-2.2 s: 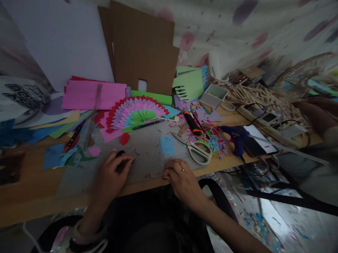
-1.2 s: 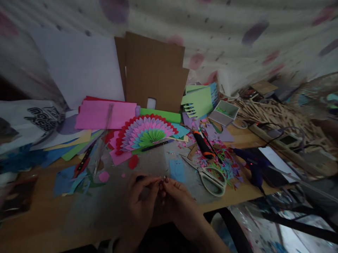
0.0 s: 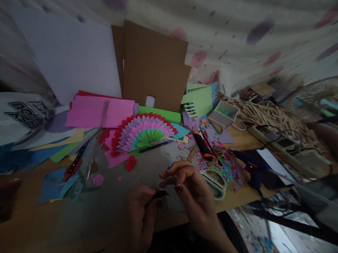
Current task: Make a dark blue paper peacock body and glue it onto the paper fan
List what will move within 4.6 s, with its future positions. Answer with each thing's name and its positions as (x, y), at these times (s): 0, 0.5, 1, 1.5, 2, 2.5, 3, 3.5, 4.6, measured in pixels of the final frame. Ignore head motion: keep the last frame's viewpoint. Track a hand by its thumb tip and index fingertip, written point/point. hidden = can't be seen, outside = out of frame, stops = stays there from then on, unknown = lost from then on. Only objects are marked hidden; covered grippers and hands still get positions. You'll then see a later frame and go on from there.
dark blue paper peacock body: (158, 195) (163, 198) (164, 202) (164, 204) (166, 200) (162, 201) (160, 201) (160, 202) (127, 191)
left hand: (154, 198)/(160, 196) (154, 198)/(165, 197) (155, 202)/(164, 200) (154, 204)/(164, 200) (155, 204)/(167, 201) (158, 203)/(167, 203) (157, 202)/(164, 208) (164, 193)/(162, 205) (127, 182)/(129, 183)
right hand: (179, 182)/(176, 189) (179, 189)/(193, 194) (179, 196)/(196, 206) (178, 199)/(199, 212) (176, 199)/(195, 213) (173, 194)/(190, 207) (168, 193)/(186, 202) (162, 185)/(181, 189) (162, 161)/(162, 167)

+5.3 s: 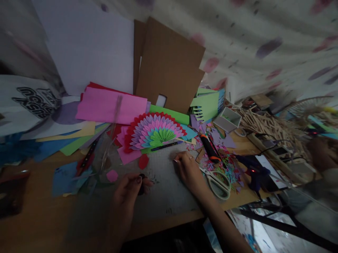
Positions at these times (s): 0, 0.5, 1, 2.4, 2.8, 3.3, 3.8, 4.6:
dark blue paper peacock body: (142, 185) (142, 186) (141, 189) (136, 192) (134, 197) (135, 192) stops
left hand: (141, 176)/(141, 180) (142, 179)/(142, 181) (144, 183)/(141, 182) (145, 186)/(141, 183) (147, 192)/(147, 185) (179, 215)/(181, 202) stops
right hand: (177, 159)/(173, 162) (178, 185)/(172, 178) (181, 193)/(176, 179) (188, 204)/(183, 201) (198, 186)/(190, 184) (178, 176)/(189, 173) (182, 175)/(190, 168) (177, 175)/(183, 159)

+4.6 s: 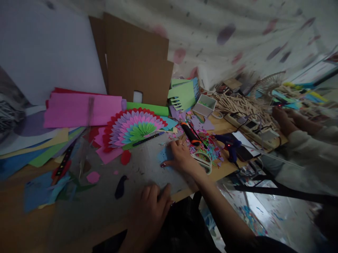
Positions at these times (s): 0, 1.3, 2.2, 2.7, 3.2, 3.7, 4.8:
dark blue paper peacock body: (120, 188) (120, 188) (120, 188) (120, 188) (120, 188) (120, 188) (125, 182)
small light blue paper square: (165, 155) (180, 177) (175, 178) (170, 171) (163, 150) stops
left hand: (167, 197)/(169, 185) (165, 199)/(166, 186) (164, 194)/(167, 182) (155, 184)/(161, 181) (143, 176)/(148, 177) (94, 183)/(97, 189) (122, 182)/(126, 180)
right hand: (163, 164)/(167, 148) (176, 174)/(181, 175) (170, 173)/(176, 176) (162, 164)/(166, 168) (153, 173)/(153, 173) (154, 161)/(154, 165) (152, 162)/(152, 167)

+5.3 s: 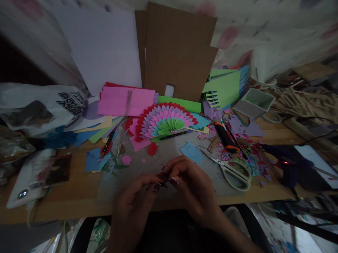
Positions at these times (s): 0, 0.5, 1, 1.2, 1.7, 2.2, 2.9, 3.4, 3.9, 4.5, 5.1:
dark blue paper peacock body: (162, 184) (163, 184) (164, 186) (164, 186) (161, 186) (160, 185) (161, 185) (142, 179) (137, 177) (129, 172) (134, 171)
small light blue paper square: (192, 153) (192, 153) (192, 153) (192, 153) (192, 153) (192, 153) (192, 153) (192, 153) (189, 151) (189, 153) (181, 156)
left hand: (156, 182)/(160, 183) (157, 185)/(162, 184) (156, 185)/(161, 184) (157, 187)/(162, 185) (155, 185)/(159, 185) (154, 185)/(158, 184) (156, 185)/(160, 184) (142, 174)/(145, 173) (138, 170)/(137, 168) (135, 165)/(135, 164) (170, 174)/(170, 161)
right hand: (170, 177)/(171, 183) (170, 178)/(169, 185) (169, 180)/(170, 187) (170, 181)/(169, 187) (166, 179)/(165, 188) (163, 177)/(162, 186) (165, 178)/(163, 186) (198, 159)/(195, 162) (189, 155)/(194, 149) (189, 150)/(193, 156) (182, 152)/(184, 156)

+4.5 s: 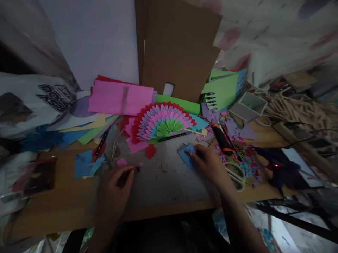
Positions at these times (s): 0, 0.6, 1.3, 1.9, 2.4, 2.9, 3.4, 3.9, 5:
dark blue paper peacock body: (125, 178) (130, 176) (130, 176) (130, 176) (130, 176) (130, 176) (130, 176) (130, 176) (144, 185)
small light blue paper square: (187, 155) (179, 158) (180, 160) (180, 161) (180, 163) (186, 167) (187, 153) stops
left hand: (131, 170)/(132, 168) (168, 177)/(167, 163) (165, 176)/(168, 165) (167, 175)/(167, 162) (165, 174)/(168, 161) (169, 171)/(176, 169) (151, 174)/(156, 176) (150, 184)/(157, 190) (142, 182)/(143, 180)
right hand: (188, 153)/(191, 158) (180, 155)/(183, 159) (179, 155)/(182, 158) (180, 157)/(181, 158) (177, 157)/(182, 160) (183, 160)/(184, 165) (170, 172)/(169, 165) (157, 183)/(156, 190) (176, 171)/(174, 179)

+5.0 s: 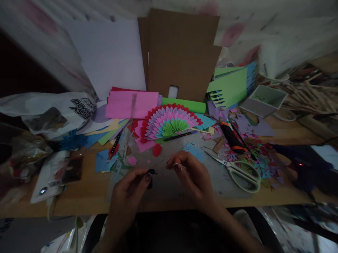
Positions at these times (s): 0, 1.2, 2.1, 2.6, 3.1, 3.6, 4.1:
dark blue paper peacock body: (150, 179) (164, 192) (162, 193) (158, 193) (165, 187) (164, 187) (162, 189)
left hand: (148, 175)/(149, 174) (161, 186)/(165, 190) (162, 183)/(164, 192) (159, 181)/(163, 187) (163, 187)/(168, 190) (160, 188)/(164, 190) (160, 187)/(165, 189)
right hand: (175, 164)/(174, 171) (171, 179)/(170, 183) (167, 174)/(166, 182) (172, 170)/(165, 174) (165, 174)/(166, 181) stops

